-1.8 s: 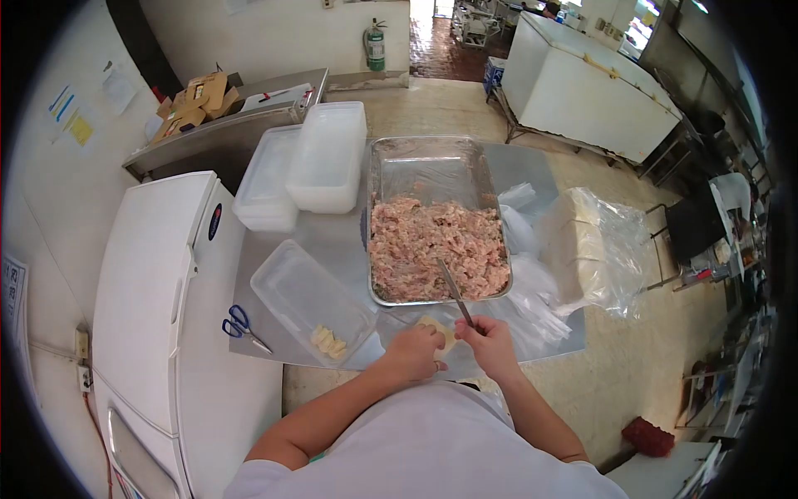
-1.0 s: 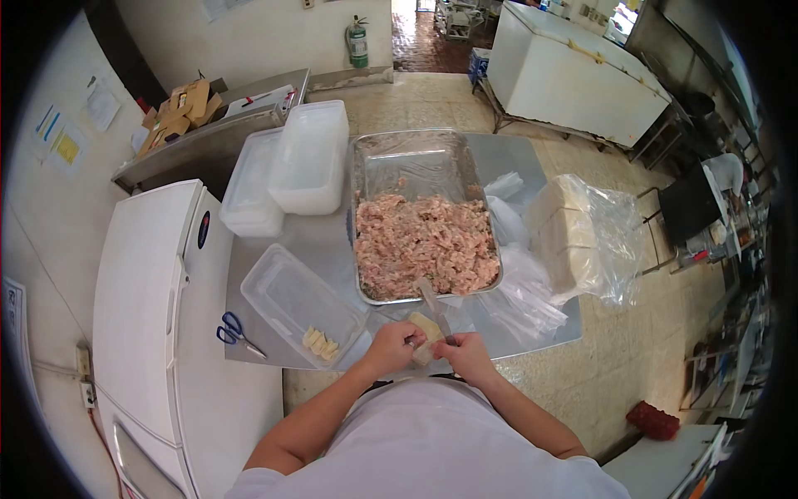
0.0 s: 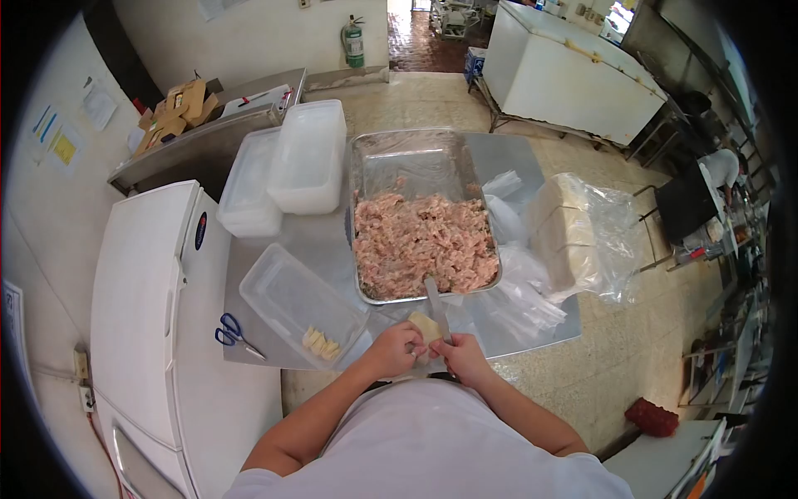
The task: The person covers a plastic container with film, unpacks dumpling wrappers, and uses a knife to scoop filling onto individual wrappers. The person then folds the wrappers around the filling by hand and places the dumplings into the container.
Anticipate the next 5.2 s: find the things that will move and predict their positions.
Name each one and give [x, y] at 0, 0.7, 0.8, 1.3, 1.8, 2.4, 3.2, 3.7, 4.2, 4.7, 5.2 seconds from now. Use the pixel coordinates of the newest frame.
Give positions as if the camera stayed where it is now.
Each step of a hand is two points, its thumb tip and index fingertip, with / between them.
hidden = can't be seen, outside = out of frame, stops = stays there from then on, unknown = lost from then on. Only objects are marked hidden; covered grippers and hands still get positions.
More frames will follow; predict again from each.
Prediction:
metal table knife: [438, 313] [460, 315] [460, 314] [447, 308] [446, 306] [444, 314] [408, 292] [405, 293] [388, 305] [377, 306] [388, 309]
square yellow dumpling wrapper: [423, 331] [430, 335] [431, 335] [426, 332] [424, 331] [366, 326] [335, 322] [343, 308] [353, 291] [356, 289] [360, 286]
left hand: [420, 350]/[420, 347] [429, 343]/[424, 337] [429, 342]/[425, 337] [424, 339]/[424, 337] [424, 336]/[424, 336] [345, 318]/[359, 310] [312, 312]/[332, 304] [320, 299]/[342, 289] [324, 285]/[349, 276] [323, 275]/[358, 272] [376, 304]/[374, 290]
right hand: [433, 341]/[431, 349] [449, 344]/[447, 345] [447, 343]/[446, 347] [434, 340]/[434, 342] [434, 339]/[432, 340] [447, 337]/[448, 338] [420, 308]/[413, 294] [429, 302]/[420, 301] [424, 323]/[404, 306] [415, 327]/[396, 310] [415, 326]/[399, 314]

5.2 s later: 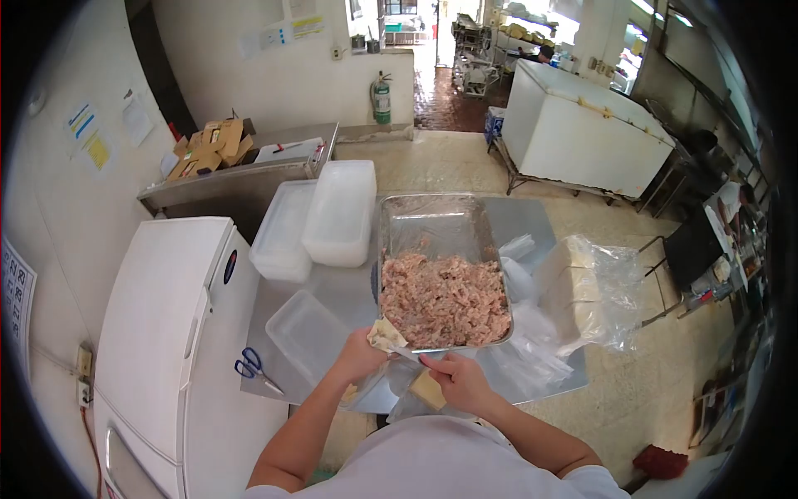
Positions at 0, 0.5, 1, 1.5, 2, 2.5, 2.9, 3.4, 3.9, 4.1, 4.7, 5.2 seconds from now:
metal table knife: [410, 356] [501, 334] [523, 332] [512, 328] [416, 348] [406, 354] [420, 351] [468, 336] [489, 342] [487, 346] [459, 348] [450, 341]
square yellow dumpling wrapper: [387, 334] [452, 342] [509, 364] [453, 358] [314, 353] [324, 372] stops
square yellow dumpling wrapper: [430, 388] [430, 388] [430, 388] [430, 388] [430, 388] [430, 388] [430, 388] [430, 388] [444, 381] [443, 383] [380, 359] [376, 364]
left hand: [399, 351]/[398, 339] [472, 355]/[464, 347] [527, 374]/[520, 371] [471, 351]/[467, 363] [321, 355]/[317, 362] [315, 372]/[313, 367] [315, 372]/[314, 365] [439, 397]/[435, 385] [446, 394]/[444, 389] [444, 388]/[441, 386] [365, 345]/[380, 341] [353, 353]/[373, 347]
right hand: [433, 372]/[420, 361] [500, 370]/[499, 359] [529, 359]/[523, 356] [506, 359]/[503, 359] [421, 377]/[419, 377] [404, 382]/[404, 382] [417, 380]/[417, 380] [462, 364]/[461, 364] [487, 368]/[485, 368] [486, 370]/[483, 371] [485, 360]/[477, 347] [465, 353]/[467, 348]

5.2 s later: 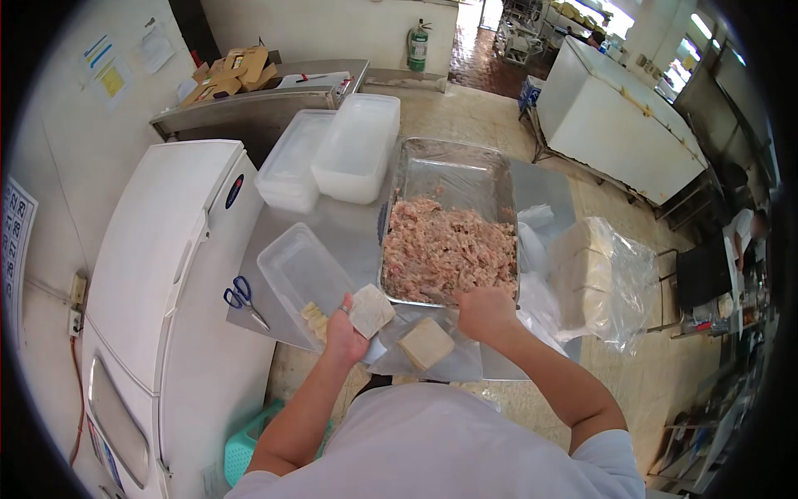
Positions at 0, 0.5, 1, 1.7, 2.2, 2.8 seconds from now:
metal table knife: [451, 299] [429, 289] [434, 282] [451, 274] [449, 284] [501, 292]
square yellow dumpling wrapper: [369, 311] [388, 301] [395, 273] [404, 270] [417, 273] [409, 271]
left hand: [346, 294]/[368, 292] [367, 283]/[388, 280] [377, 258]/[393, 250] [386, 260]/[400, 246] [402, 262]/[418, 249] [395, 253]/[413, 244]
right hand: [464, 315]/[468, 310] [456, 315]/[444, 302] [461, 315]/[451, 297] [471, 309]/[465, 285] [467, 318]/[463, 289] [517, 319]/[514, 306]

